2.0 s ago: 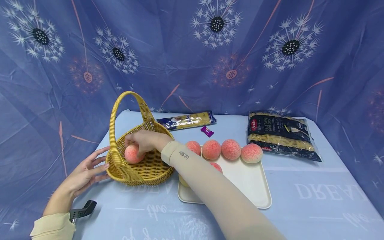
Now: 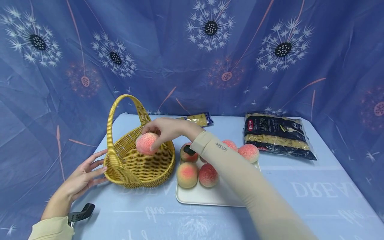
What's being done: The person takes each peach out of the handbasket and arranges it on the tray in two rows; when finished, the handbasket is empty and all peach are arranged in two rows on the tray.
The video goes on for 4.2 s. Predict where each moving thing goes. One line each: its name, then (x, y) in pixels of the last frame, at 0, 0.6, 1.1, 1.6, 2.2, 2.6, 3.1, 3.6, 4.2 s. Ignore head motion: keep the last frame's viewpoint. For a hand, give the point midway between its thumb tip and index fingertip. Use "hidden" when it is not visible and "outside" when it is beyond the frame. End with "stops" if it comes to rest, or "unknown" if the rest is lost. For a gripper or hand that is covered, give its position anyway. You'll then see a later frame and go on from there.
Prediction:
pink speckled peach: (147, 143) (169, 135) (191, 136) (211, 140) (228, 152) (233, 160) (234, 169) (234, 173) (231, 174)
right hand: (146, 144) (168, 134) (191, 135) (212, 139) (231, 150) (237, 160) (238, 169) (236, 174) (234, 175)

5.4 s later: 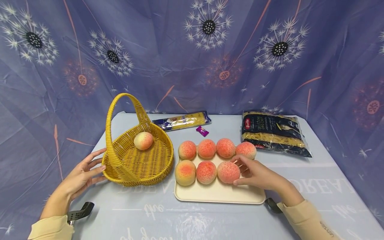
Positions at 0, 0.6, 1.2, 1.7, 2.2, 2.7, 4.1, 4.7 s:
right hand: (233, 175) (234, 172) (230, 153) (206, 135) (178, 123) (154, 122) (135, 145) (134, 148)

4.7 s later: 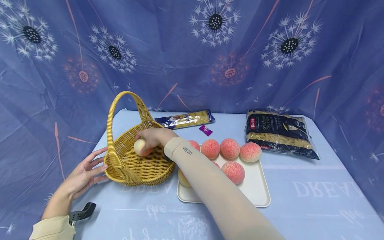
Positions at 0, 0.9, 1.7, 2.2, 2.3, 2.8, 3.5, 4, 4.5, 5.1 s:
pale yellow peach with pink blush: (143, 147) (154, 135) (202, 128) (236, 140) (241, 144) (260, 159) (263, 173) (260, 177) stops
right hand: (136, 148) (147, 135) (198, 127) (234, 139) (240, 143) (259, 157) (263, 173) (259, 177) stops

